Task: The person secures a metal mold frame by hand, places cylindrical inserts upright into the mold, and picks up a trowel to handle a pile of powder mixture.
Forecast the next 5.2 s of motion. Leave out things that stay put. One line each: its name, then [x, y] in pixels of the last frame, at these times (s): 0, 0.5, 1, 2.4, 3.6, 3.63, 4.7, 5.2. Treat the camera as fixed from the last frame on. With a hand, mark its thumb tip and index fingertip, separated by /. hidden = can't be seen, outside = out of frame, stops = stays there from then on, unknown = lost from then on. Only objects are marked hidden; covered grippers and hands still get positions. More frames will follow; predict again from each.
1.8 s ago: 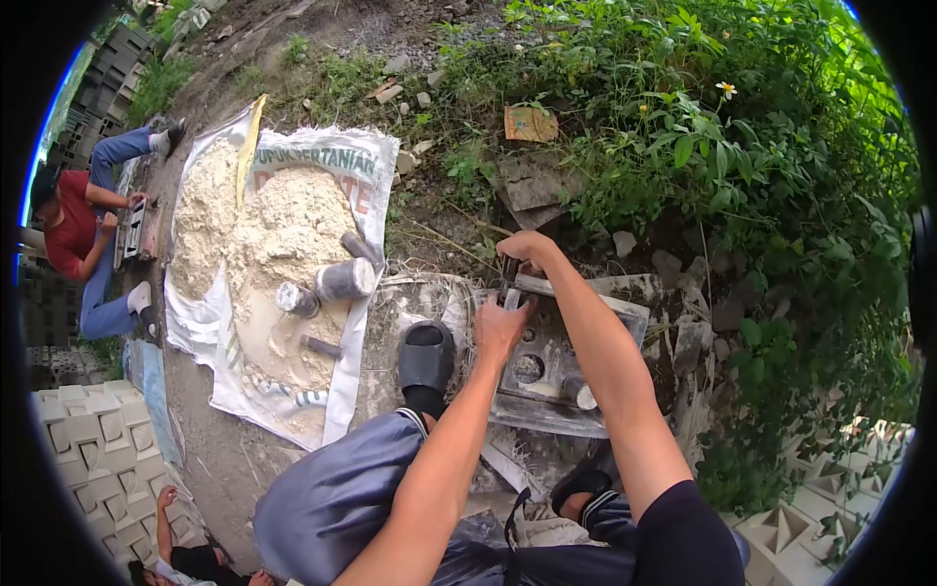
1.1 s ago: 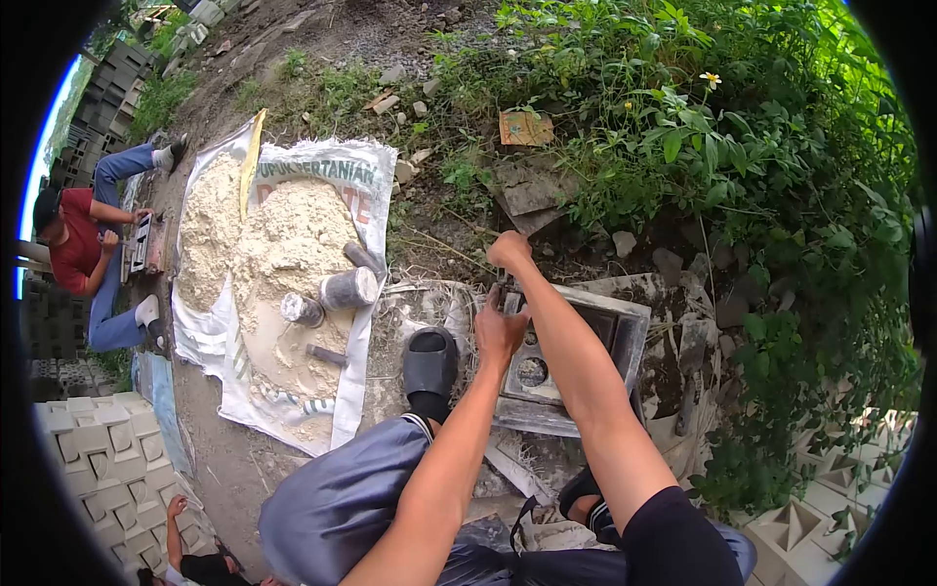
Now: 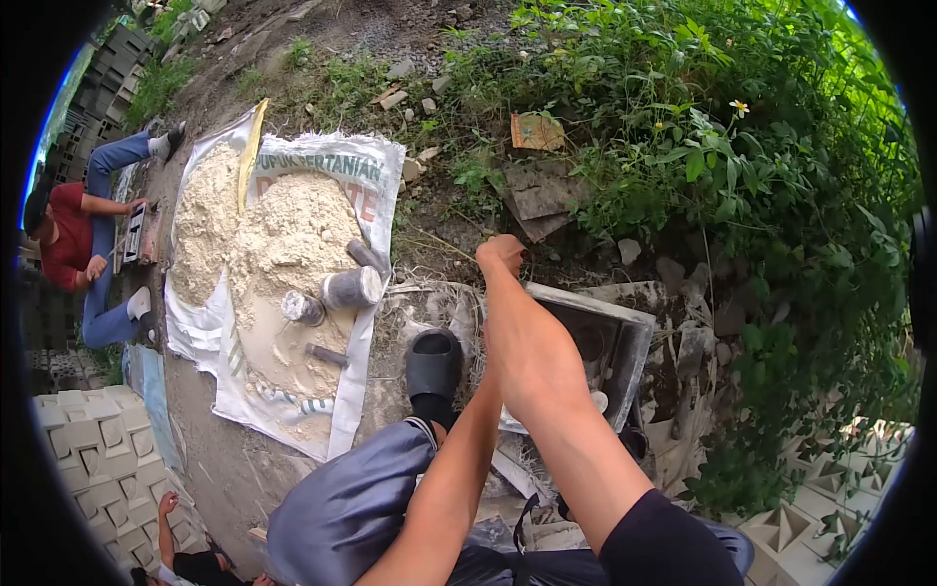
metal clamp screw with bent handle: [512, 280] [507, 276] [525, 278] [525, 278] hidden hidden [525, 261] [525, 261]
left hand: [537, 321]/[506, 292] [534, 322]/[498, 296] [535, 320]/[506, 283] [535, 319]/[509, 290] [534, 316]/[510, 288] [534, 316]/[509, 288] [536, 324]/[500, 291] [521, 369]/[500, 340]
right hand: [496, 246]/[509, 249] [485, 251]/[501, 263] [521, 257]/[518, 263] [515, 267]/[521, 264] [513, 275]/[519, 272] [513, 276]/[520, 273] [647, 367]/[647, 369] [582, 438]/[591, 445]

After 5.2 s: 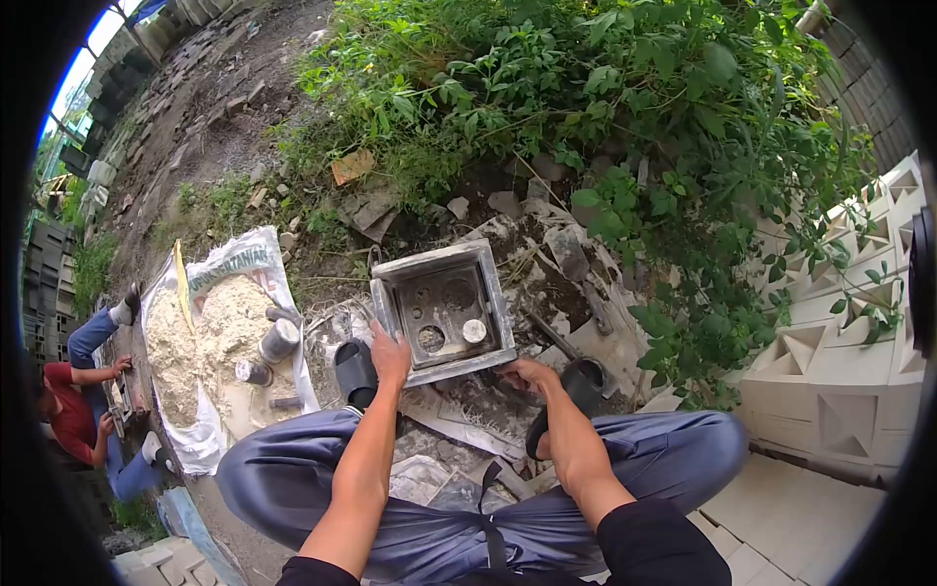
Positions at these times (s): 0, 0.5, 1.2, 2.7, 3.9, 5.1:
metal clamp screw with bent handle: [373, 256] [373, 256] [373, 256] [373, 256] [370, 270] [386, 277]
left hand: [400, 335]/[373, 320] [399, 334]/[374, 321] [399, 333]/[376, 320] [395, 327]/[378, 318] [382, 282]/[367, 264] [381, 286]/[365, 265]
right hand: [497, 374]/[510, 376] [507, 362]/[517, 365] [514, 374]/[528, 365] [405, 272]/[395, 255] [354, 259]/[368, 270] [392, 262]/[390, 262]

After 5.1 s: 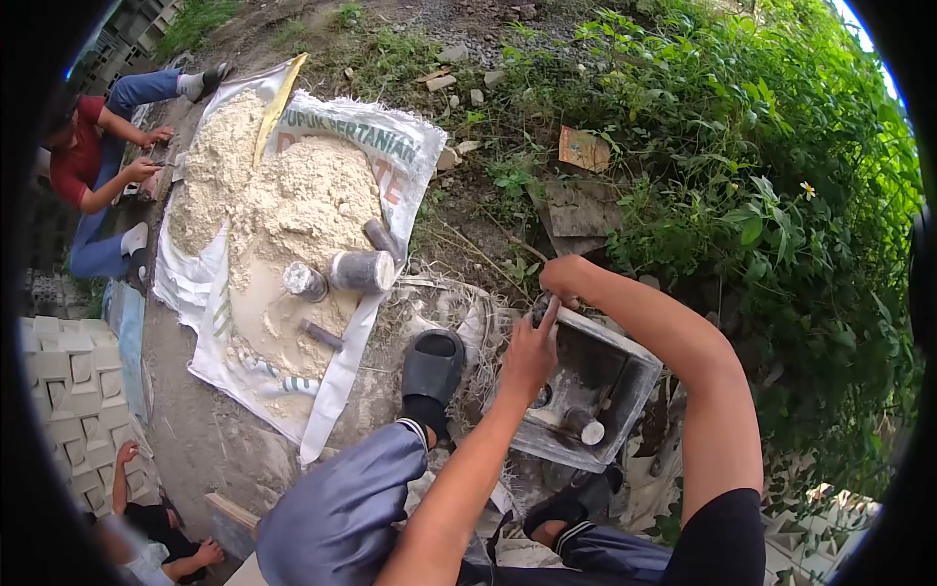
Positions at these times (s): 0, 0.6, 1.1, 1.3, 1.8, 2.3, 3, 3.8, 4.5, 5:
right hand: [560, 292]/[555, 286] [550, 285]/[550, 283] [555, 299]/[553, 293] [572, 296]/[567, 296] [566, 270]/[559, 274] [568, 272]/[558, 276] [555, 268]/[552, 283] stops

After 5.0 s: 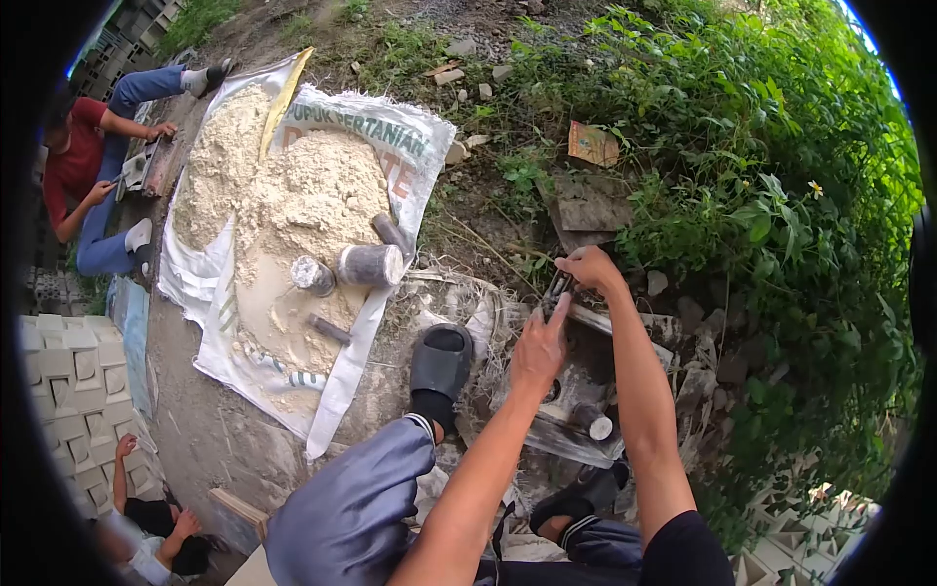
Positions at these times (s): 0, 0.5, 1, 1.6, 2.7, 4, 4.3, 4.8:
left hand: [553, 334]/[564, 295] [559, 328]/[562, 292] [560, 330]/[551, 296] [563, 333]/[542, 309] stops
right hand: [560, 263]/[581, 281] [559, 259]/[551, 264] [554, 270]/[569, 280] [556, 271]/[564, 272] [549, 250]/[545, 263] [556, 259]/[551, 263] [544, 263]/[568, 264] [543, 264]/[543, 274]

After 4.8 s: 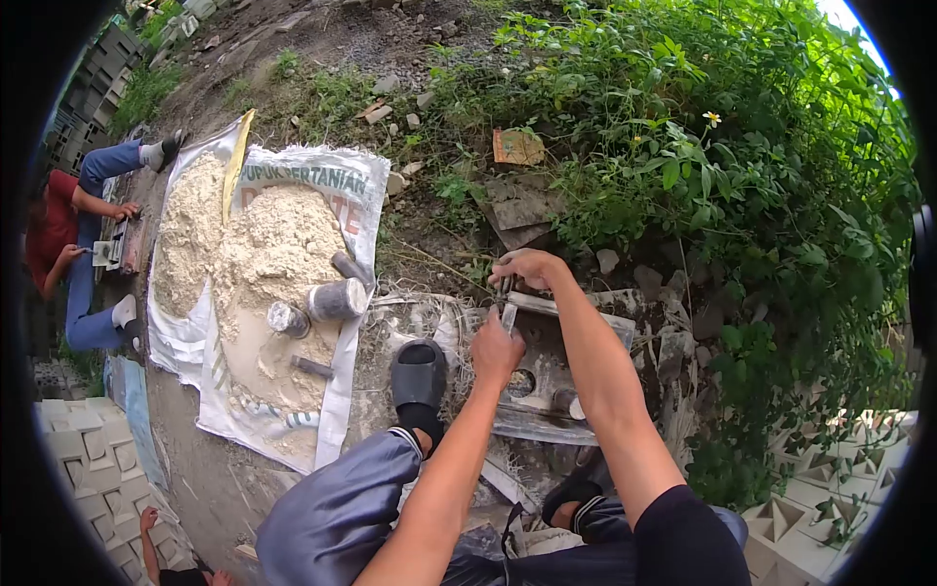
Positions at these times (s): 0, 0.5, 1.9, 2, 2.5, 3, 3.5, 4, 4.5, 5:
square metal mold frame: [562, 368] [560, 363] [558, 367] [559, 363] [556, 358] [550, 359] [553, 370] [576, 393] stops
left hand: [515, 331]/[492, 308] [513, 334]/[490, 307] [519, 331]/[493, 309] [515, 331]/[491, 307] [513, 330]/[489, 307] [516, 331]/[490, 307] [514, 334]/[491, 309] [576, 441]/[603, 401] [573, 447]/[627, 417] [576, 446]/[626, 416]
right hand: [489, 266]/[493, 276] [492, 247]/[504, 251] [503, 244]/[502, 260] [502, 249]/[501, 267] [508, 296]/[502, 291] [502, 287]/[499, 284] [528, 267]/[520, 262] [584, 444]/[581, 448] [567, 435]/[568, 431] [577, 431]/[577, 436]

